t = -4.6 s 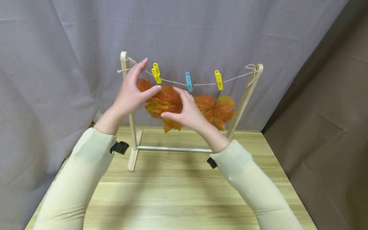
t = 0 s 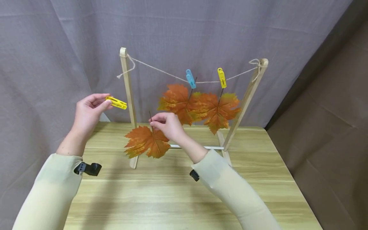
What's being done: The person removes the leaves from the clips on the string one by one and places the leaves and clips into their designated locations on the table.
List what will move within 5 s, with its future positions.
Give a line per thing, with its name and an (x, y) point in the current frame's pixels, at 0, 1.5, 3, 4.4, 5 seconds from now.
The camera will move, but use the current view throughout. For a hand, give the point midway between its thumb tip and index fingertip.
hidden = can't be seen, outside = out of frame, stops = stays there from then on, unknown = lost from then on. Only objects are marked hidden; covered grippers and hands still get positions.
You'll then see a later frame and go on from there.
yellow plastic clip: (117, 103) (122, 147) (126, 170) stops
orange maple leaf: (147, 142) (207, 172) (244, 196) stops
left hand: (119, 98) (127, 145) (130, 171) (137, 133) (154, 114)
right hand: (157, 123) (214, 151) (241, 175) (232, 137) (219, 121)

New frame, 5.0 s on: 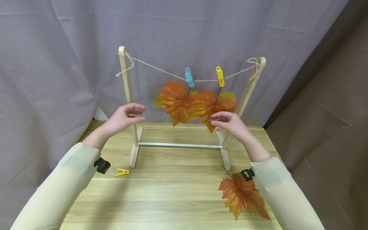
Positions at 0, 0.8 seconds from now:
left hand: (151, 114) (178, 86)
right hand: (217, 120) (205, 101)

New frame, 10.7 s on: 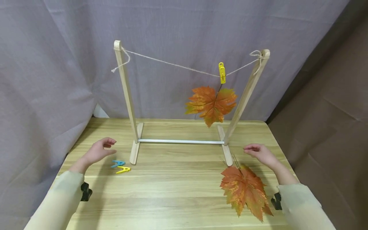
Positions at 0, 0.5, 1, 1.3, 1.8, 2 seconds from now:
left hand: (124, 146) (138, 132) (156, 117) (171, 110) (195, 97) (201, 89)
right hand: (249, 149) (246, 136) (241, 123) (236, 111) (233, 95) (233, 91)

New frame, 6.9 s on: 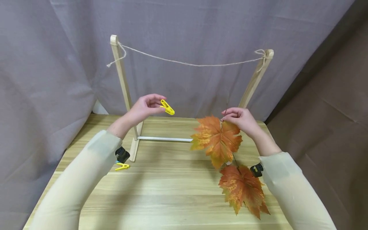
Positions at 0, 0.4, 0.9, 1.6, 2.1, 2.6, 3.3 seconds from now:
yellow plastic clip: (167, 107) (159, 115) (146, 129) (132, 145) (122, 148) (112, 153) (109, 158)
orange maple leaf: (217, 139) (219, 139) (229, 150) (241, 162) (245, 166) (246, 171) (247, 183)
left hand: (172, 105) (163, 114) (151, 126) (138, 142) (128, 147) (118, 153) (112, 159)
right hand: (228, 117) (232, 120) (238, 121) (248, 134) (253, 139) (252, 144) (250, 154)

